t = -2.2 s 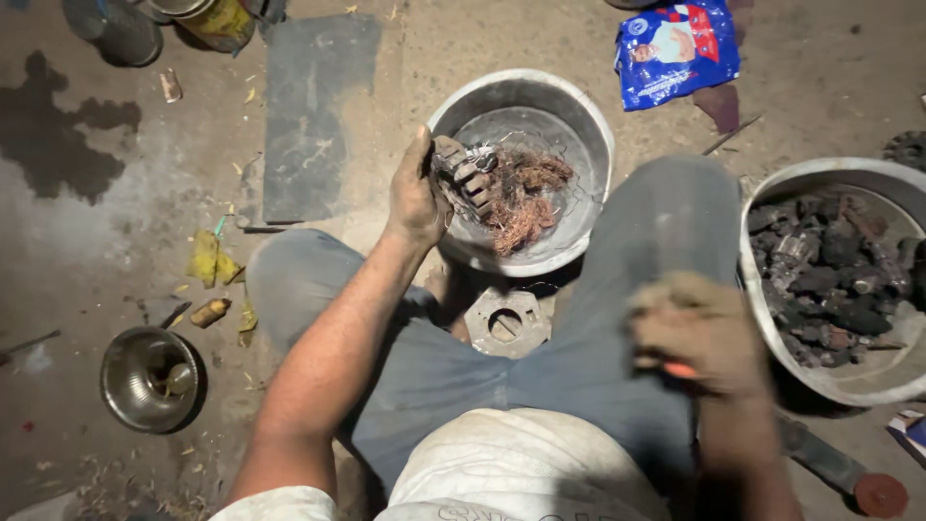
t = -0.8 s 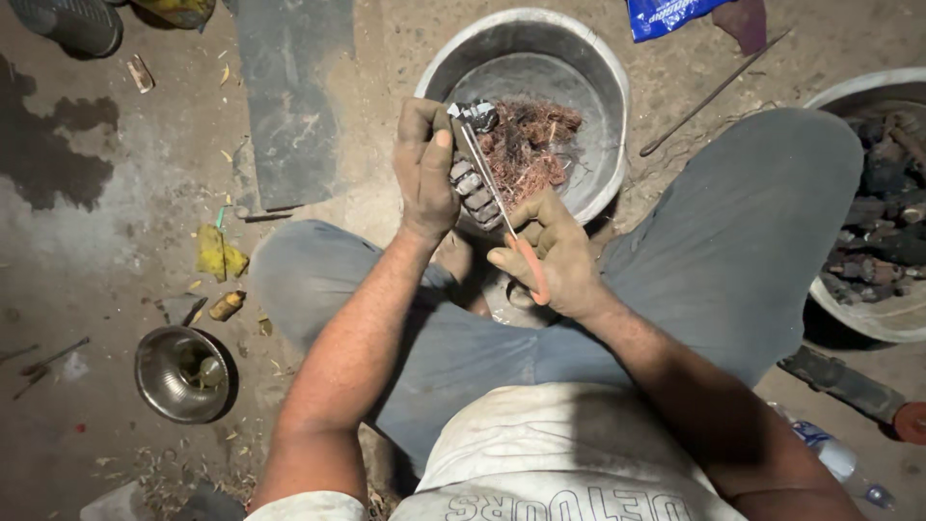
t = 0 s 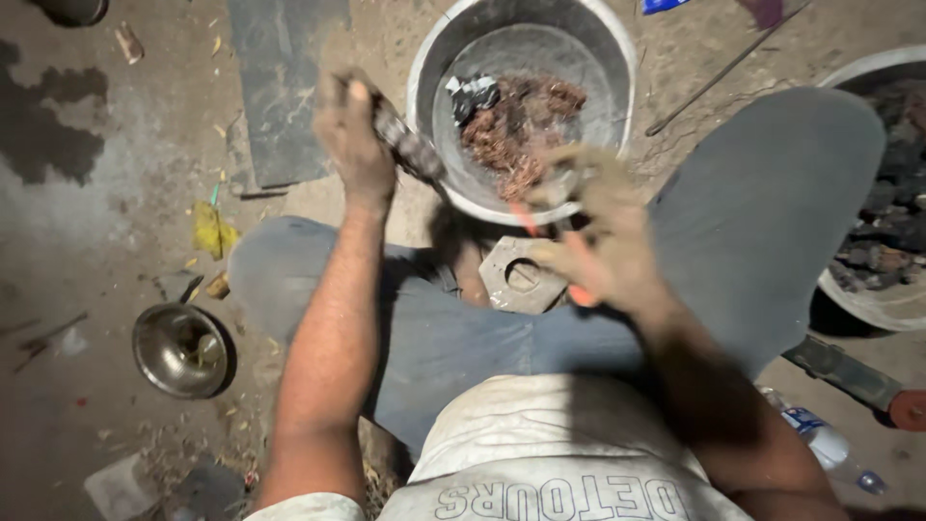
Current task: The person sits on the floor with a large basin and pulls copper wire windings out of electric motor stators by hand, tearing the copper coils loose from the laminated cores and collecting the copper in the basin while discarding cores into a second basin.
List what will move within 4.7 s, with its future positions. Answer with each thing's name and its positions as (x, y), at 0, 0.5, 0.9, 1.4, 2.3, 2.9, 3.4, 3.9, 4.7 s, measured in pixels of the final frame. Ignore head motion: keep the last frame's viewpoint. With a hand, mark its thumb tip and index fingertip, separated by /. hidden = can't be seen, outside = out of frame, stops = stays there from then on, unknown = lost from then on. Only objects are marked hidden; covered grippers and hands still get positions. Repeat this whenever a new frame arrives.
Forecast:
toothed metal stator core: (402, 140) (392, 207) (427, 221) (415, 198) stops
bundle of copper wire strands: hidden hidden hidden hidden hidden hidden (485, 112) (557, 186) outside
left hand: (356, 86)/(371, 90) (405, 178)/(385, 187) (437, 197)/(421, 196) (458, 132)/(431, 141) outside (651, 42)/(656, 0) unknown
right hand: (548, 258)/(555, 209) (742, 248)/(759, 251) (712, 280)/(715, 277) (829, 62)/(870, 15) outside outside (496, 125)/(508, 45) (448, 133)/(430, 23) outside

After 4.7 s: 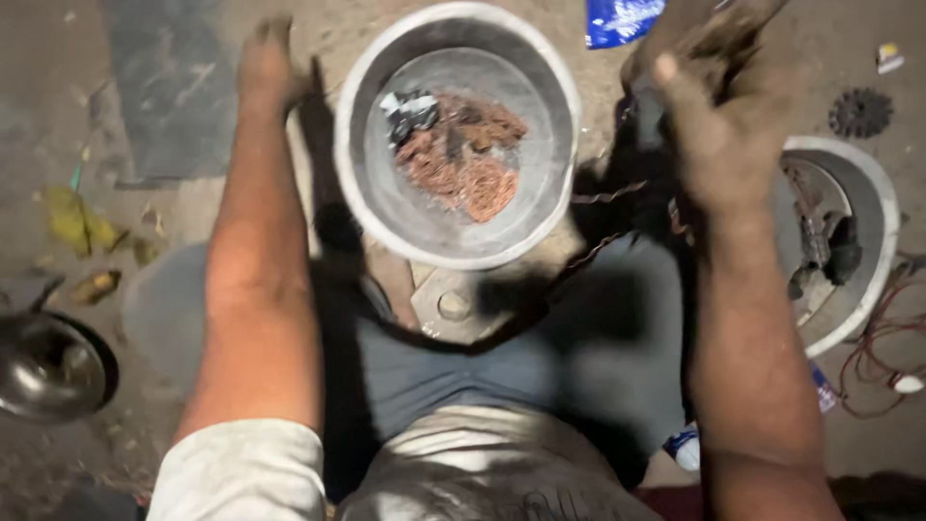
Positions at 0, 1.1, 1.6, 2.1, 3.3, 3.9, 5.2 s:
bundle of copper wire strands: (709, 58) (537, 26) hidden hidden outside (535, 31) outside
left hand: (317, 43)/outside (366, 4)/outside outside (570, 12)/outside outside (536, 54)/(536, 10) outside
right hand: (679, 58)/(698, 50) (499, 34)/(519, 2) unknown

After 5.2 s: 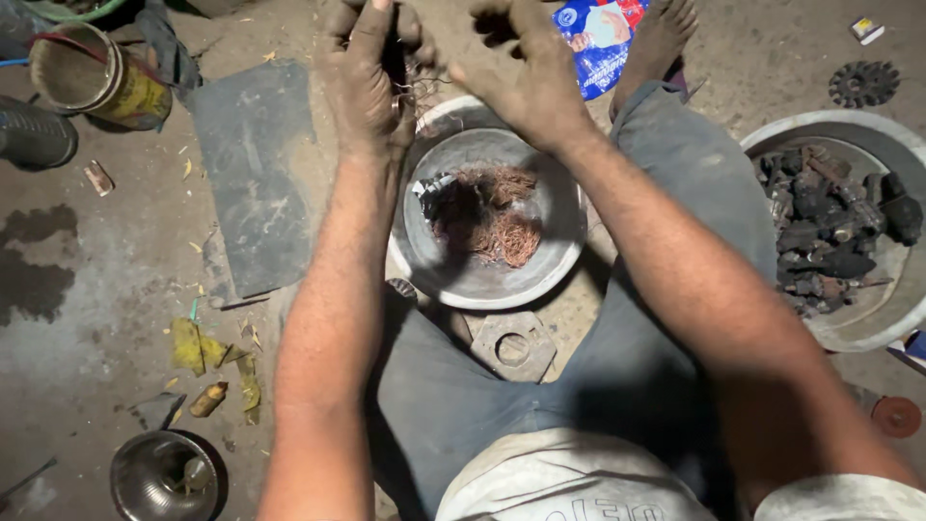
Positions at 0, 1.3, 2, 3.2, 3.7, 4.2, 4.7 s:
bundle of copper wire strands: (408, 75) (427, 24) (375, 27) (335, 118) (477, 162) (420, 96) (297, 82)
left hand: outside/(395, 4) (483, 43)/outside (428, 15)/outside (401, 94)/(332, 80) (510, 185)/(485, 147) (441, 48)/(450, 72) (246, 39)/(291, 37)
right hand: (441, 72)/(465, 1) (435, 113)/(431, 64) (496, 123)/(503, 97) (469, 242)/(460, 230) (540, 115)/(525, 89) (485, 198)/(481, 185) (465, 191)/(470, 203)

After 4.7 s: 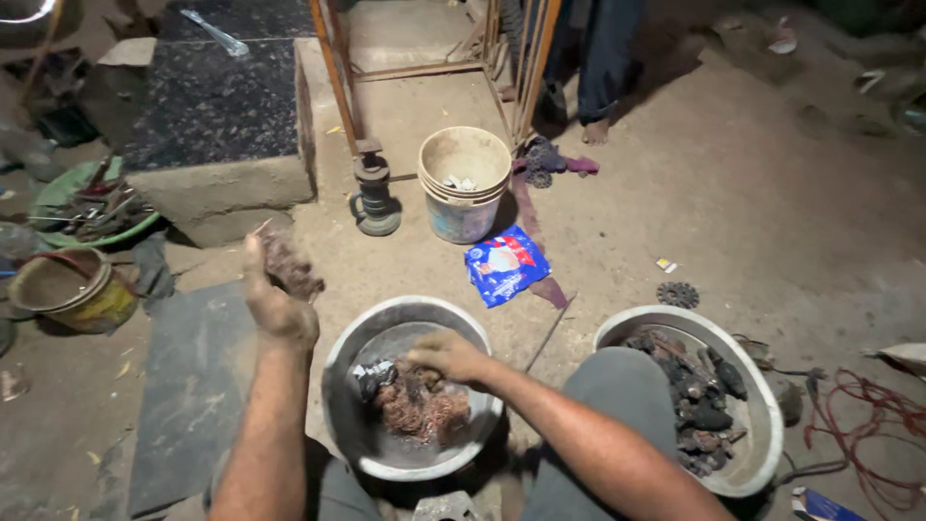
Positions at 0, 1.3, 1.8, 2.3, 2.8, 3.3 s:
bundle of copper wire strands: (288, 266) (440, 316) (421, 284) (400, 301) (413, 308) (436, 290)
left hand: (263, 240)/(291, 242) (446, 305)/(443, 308) (434, 278)/(441, 267) (418, 272)/(419, 293) (427, 258)/(422, 278) (469, 306)/(456, 277)
right hand: (399, 349)/(403, 362) (439, 324)/(439, 307) (419, 299)/(413, 309) (401, 335)/(382, 312) (386, 350)/(393, 337) (412, 307)/(404, 292)

